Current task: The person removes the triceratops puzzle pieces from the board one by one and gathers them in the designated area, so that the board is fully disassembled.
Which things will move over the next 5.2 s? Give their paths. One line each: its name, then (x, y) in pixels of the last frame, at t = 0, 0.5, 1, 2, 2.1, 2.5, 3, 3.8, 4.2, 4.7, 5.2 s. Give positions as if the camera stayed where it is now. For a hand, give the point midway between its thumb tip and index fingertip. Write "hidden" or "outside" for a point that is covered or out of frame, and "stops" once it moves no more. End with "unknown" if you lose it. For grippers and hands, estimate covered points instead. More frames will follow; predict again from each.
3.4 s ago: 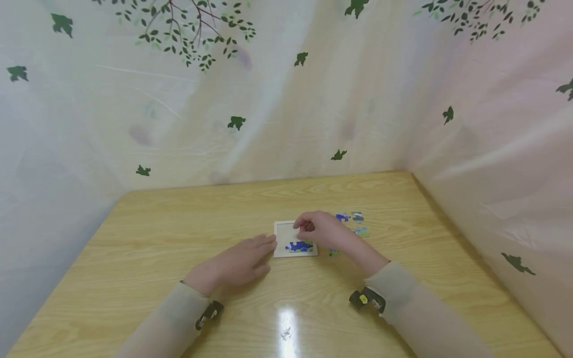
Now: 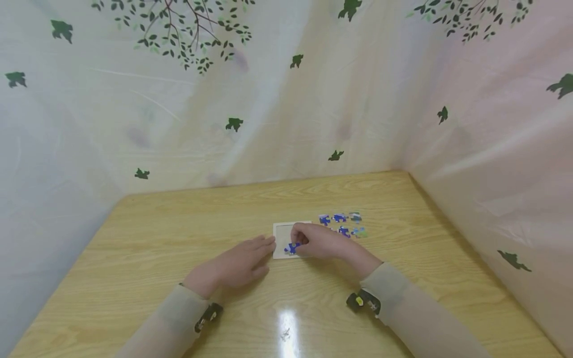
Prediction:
blue puzzle edge piece: (293, 249) (292, 242) (296, 233) (335, 233) (338, 234) (346, 240) (349, 247) stops
right hand: (297, 249) (295, 241) (301, 232) (338, 231) (342, 232) (350, 238) (352, 244) stops

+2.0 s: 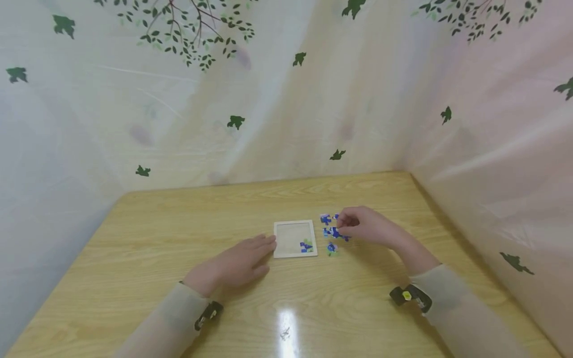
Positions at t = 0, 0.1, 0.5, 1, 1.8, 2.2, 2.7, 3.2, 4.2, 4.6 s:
blue puzzle edge piece: (336, 233) (339, 234) (347, 239) (350, 247) stops
right hand: (339, 231) (342, 232) (350, 238) (352, 244) (350, 246) (351, 246) (350, 246) (350, 247) (344, 235) (323, 230)

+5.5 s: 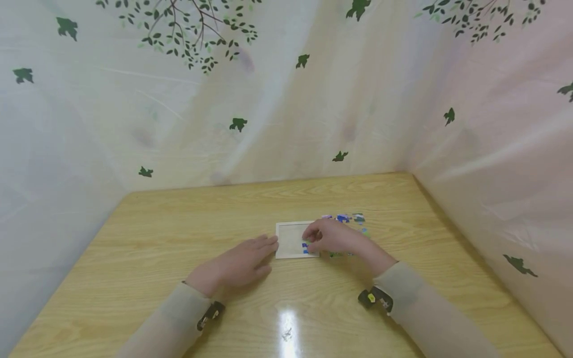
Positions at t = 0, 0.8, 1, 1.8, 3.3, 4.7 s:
blue and green puzzle corner piece: (307, 248) (309, 249) (310, 248) (309, 245) (355, 235) hidden
right hand: (306, 245) (311, 248) (311, 248) (309, 240) (354, 226) unknown

